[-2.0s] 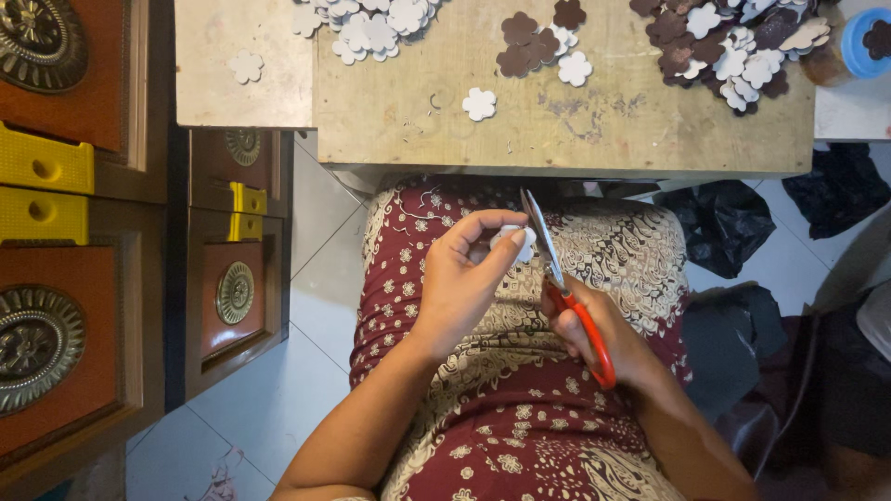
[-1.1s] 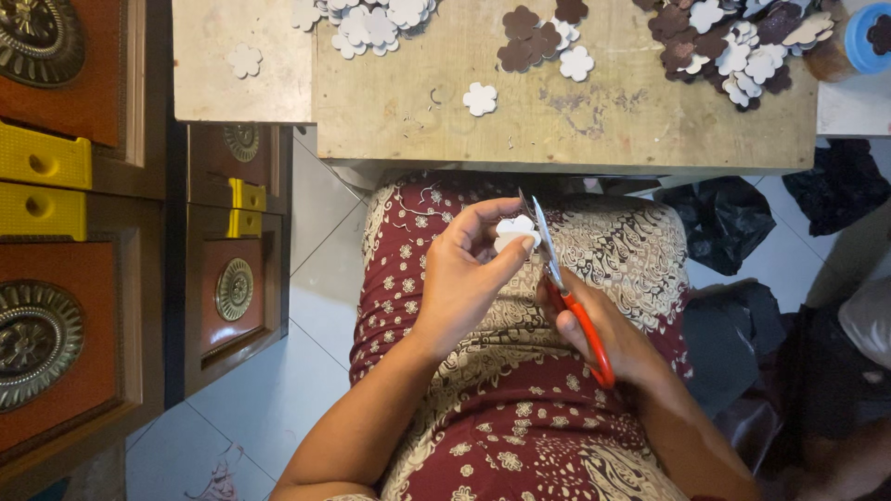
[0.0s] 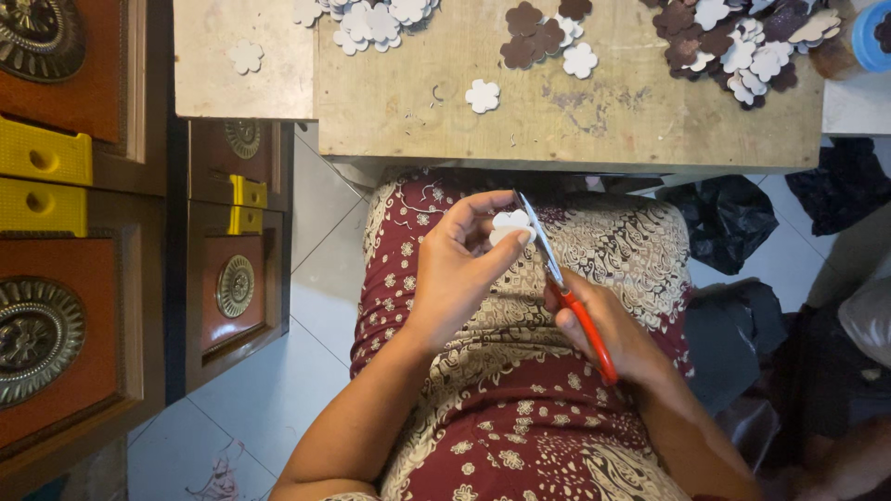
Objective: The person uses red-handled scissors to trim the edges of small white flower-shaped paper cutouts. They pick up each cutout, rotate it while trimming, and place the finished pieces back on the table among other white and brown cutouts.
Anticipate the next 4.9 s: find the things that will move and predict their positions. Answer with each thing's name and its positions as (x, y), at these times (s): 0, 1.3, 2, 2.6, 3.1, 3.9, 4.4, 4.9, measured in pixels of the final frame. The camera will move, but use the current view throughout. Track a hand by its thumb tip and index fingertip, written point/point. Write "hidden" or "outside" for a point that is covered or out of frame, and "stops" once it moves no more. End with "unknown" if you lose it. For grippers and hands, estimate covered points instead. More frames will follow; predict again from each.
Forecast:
white flower cutout: (512, 230) (520, 230) (527, 231) (528, 231) (529, 232) (527, 230) (554, 239) (558, 247)
left hand: (523, 236)/(511, 196) (521, 233)/(509, 212) (523, 231)/(516, 212) (524, 231)/(518, 213) (524, 232)/(517, 214) (523, 231)/(513, 217) (544, 238)/(547, 235) (551, 249)/(551, 245)
right hand: (567, 317)/(555, 310) (563, 318)/(534, 292) (568, 319)/(534, 285) (571, 318)/(536, 300) (570, 322)/(535, 293) (569, 319)/(541, 301) (587, 320)/(543, 294) (583, 321)/(546, 289)

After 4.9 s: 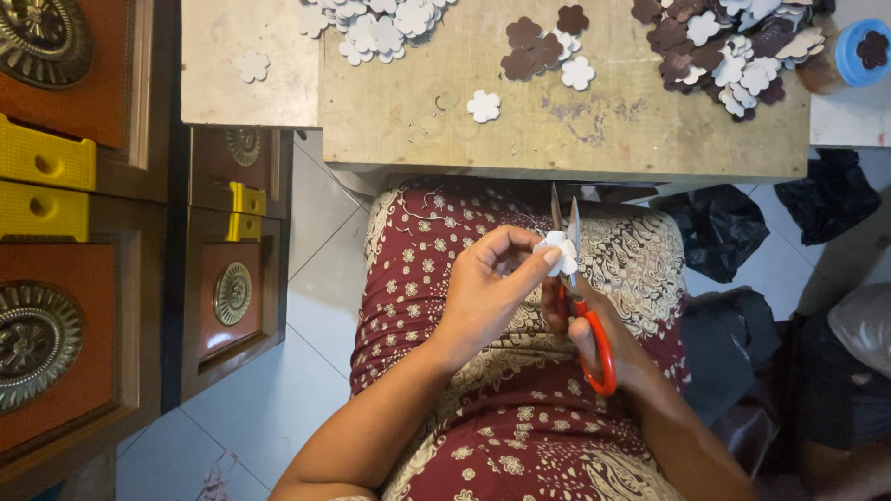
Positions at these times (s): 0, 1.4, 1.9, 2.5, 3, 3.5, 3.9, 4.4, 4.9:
red-handled scissors: (574, 291) (569, 294) (567, 296) (566, 295) (563, 289) (549, 294) (541, 296) (530, 301) (524, 298)
white flower cutout: (557, 253) (544, 258) (537, 257) (535, 257) (511, 242) (509, 246) (499, 254) (484, 254) (477, 254)
left hand: (551, 255)/(550, 251) (545, 252)/(545, 244) (536, 253)/(537, 241) (536, 252)/(536, 242) (513, 239)/(518, 228) (514, 247)/(505, 217) (505, 253)/(499, 232) (494, 252)/(486, 231) (486, 251)/(480, 233)
right hand: (582, 327)/(544, 296) (580, 331)/(547, 306) (574, 332)/(537, 295) (578, 326)/(541, 314) (567, 316)/(539, 305) (547, 319)/(523, 285) (539, 326)/(520, 294) (529, 327)/(510, 290) (521, 324)/(516, 314)

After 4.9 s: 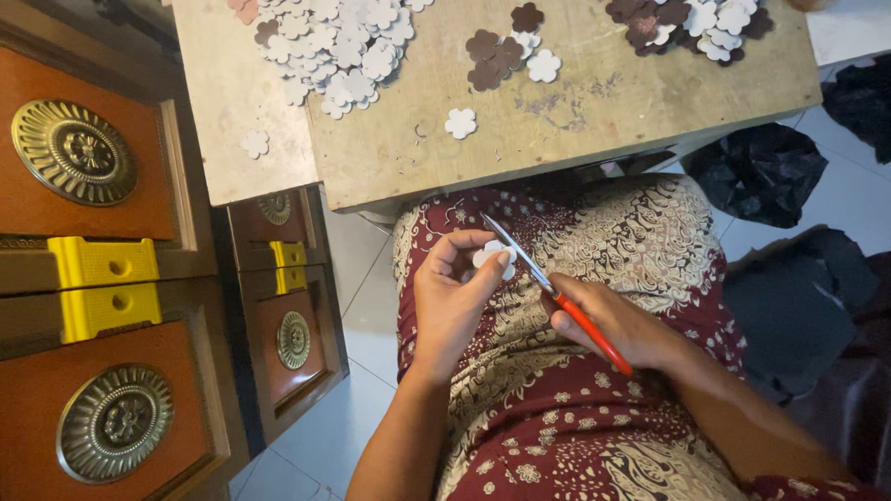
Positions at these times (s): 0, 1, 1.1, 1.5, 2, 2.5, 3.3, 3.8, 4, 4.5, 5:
red-handled scissors: (554, 292) (554, 287) (556, 290) (564, 291) (567, 290) (569, 294) (571, 293) (571, 295) (572, 296) (572, 293) (580, 283)
white flower cutout: (494, 260) (487, 248) (491, 248) (508, 248) (505, 246) (508, 247) (508, 248) (507, 247) (506, 247) (521, 251) (553, 247)
left hand: (501, 255)/(493, 239) (490, 249)/(486, 222) (495, 250)/(490, 220) (512, 250)/(497, 225) (512, 249)/(495, 220) (509, 253)/(484, 211) (511, 254)/(484, 211) (508, 252)/(482, 208) (506, 251)/(480, 210) (518, 253)/(501, 218) (554, 254)/(543, 237)
right hand: (554, 319)/(552, 309) (551, 311)/(543, 301) (550, 315)/(539, 298) (565, 314)/(544, 299) (573, 314)/(556, 303) (573, 320)/(549, 291) (571, 321)/(566, 304) (575, 322)/(578, 319) (577, 322)/(578, 321) (573, 316)/(553, 294) (587, 314)/(557, 292)

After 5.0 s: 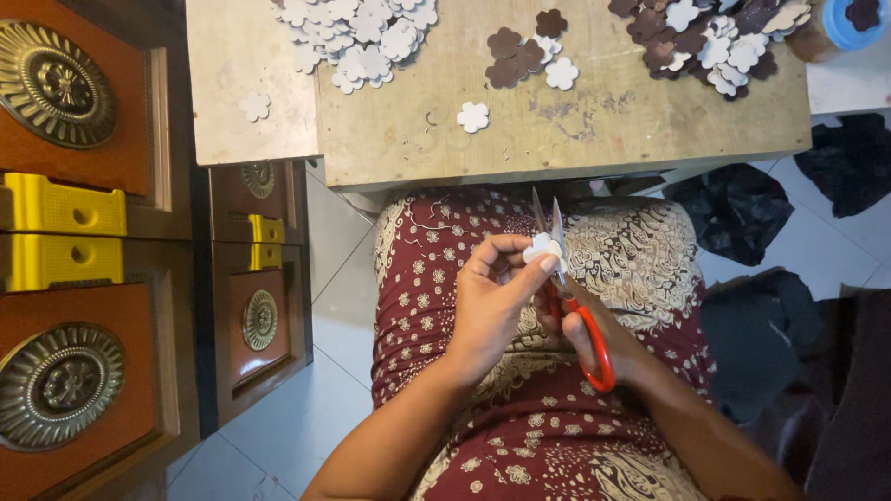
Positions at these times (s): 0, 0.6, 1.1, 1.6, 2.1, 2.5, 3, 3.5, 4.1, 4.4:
white flower cutout: (544, 253) (541, 252) (544, 263) (530, 264) (517, 264) (517, 266) (509, 265) (503, 262) (494, 247) (504, 245)
left hand: (545, 260)/(535, 243) (534, 252)/(527, 234) (542, 264)/(535, 244) (526, 263)/(525, 240) (513, 260)/(512, 240) (514, 261)/(515, 242) (509, 256)/(504, 237) (502, 253)/(495, 236) (503, 250)/(490, 210) (512, 254)/(494, 212)
right hand: (570, 322)/(540, 299) (576, 317)/(545, 307) (581, 322)/(547, 269) (578, 326)/(540, 292) (570, 329)/(539, 281) (568, 329)/(545, 291) (568, 329)/(541, 310) (567, 329)/(557, 332) (555, 322)/(539, 308) (561, 322)/(538, 309)

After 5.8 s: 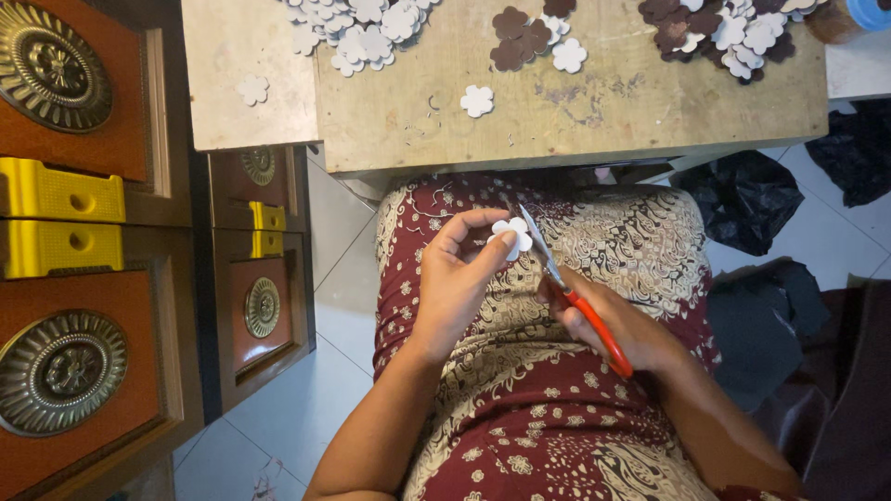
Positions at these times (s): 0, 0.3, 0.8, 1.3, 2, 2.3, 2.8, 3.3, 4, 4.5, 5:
red-handled scissors: (565, 289) (565, 291) (570, 289) (571, 285) (574, 275) (577, 267) (568, 264) (553, 203) (551, 199) (569, 210) (563, 239)
white flower cutout: (511, 238) (514, 242) (527, 248) (540, 247) (529, 240) (524, 226) (520, 217) (473, 153) hidden hidden hidden
white flower cutout: (476, 100) (476, 100) (476, 100) (476, 100) (476, 100) (476, 100) (476, 100) (476, 100) (492, 112) (494, 121) (491, 186)
left hand: (507, 237)/(505, 216) (514, 244)/(507, 221) (525, 247)/(515, 232) (539, 254)/(528, 242) (522, 245)/(513, 232) (511, 233)/(509, 216) (511, 236)/(500, 205) (462, 162)/(458, 146) (511, 132)/(492, 101) (497, 127)/(488, 112) (502, 193)/(495, 175)
right hand: (572, 315)/(547, 301) (570, 316)/(544, 283) (573, 315)/(544, 271) (572, 311)/(540, 273) (575, 293)/(558, 296) (581, 291)/(563, 297) (565, 277)/(557, 292) (550, 212)/(551, 236) (536, 232)/(543, 213) (563, 224)/(543, 223) (563, 258)/(530, 247)

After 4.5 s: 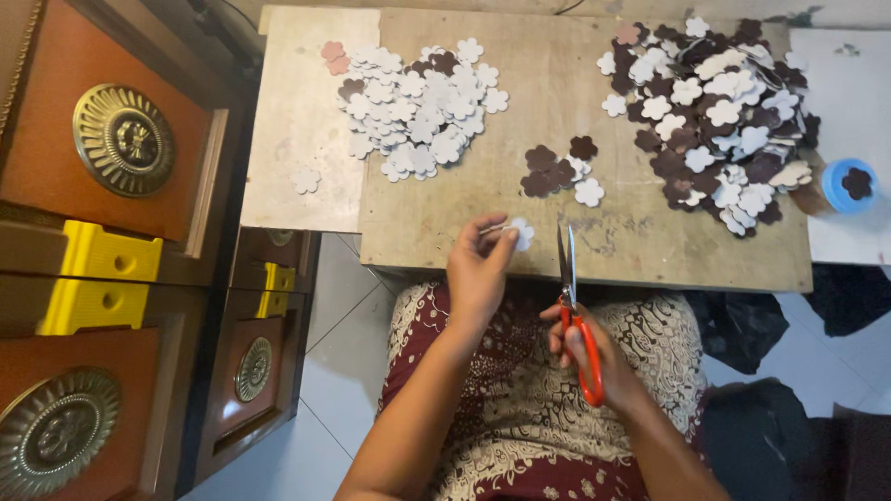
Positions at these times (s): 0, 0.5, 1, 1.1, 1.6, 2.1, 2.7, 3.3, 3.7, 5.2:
red-handled scissors: (572, 312) (567, 343) (563, 365) (565, 367) (565, 366) (564, 365) (565, 368) stops
white flower cutout: (518, 234) (513, 298) (522, 321) stops
left hand: (513, 230)/(506, 214) (515, 293)/(509, 275) (522, 317)/(512, 297) (522, 315)/(511, 296) (524, 318)/(512, 297) (526, 317)/(516, 298) (522, 316)/(513, 295) (530, 323)/(519, 300) (524, 322)/(516, 294) (520, 320)/(512, 292)
right hand: (567, 326)/(546, 319) (569, 365)/(534, 345) (567, 390)/(535, 365) (569, 394)/(534, 365) (566, 393)/(537, 367) (569, 392)/(540, 372) (576, 395)/(550, 388) (574, 394)/(541, 368) (577, 399)/(557, 391) (569, 399)/(536, 364)

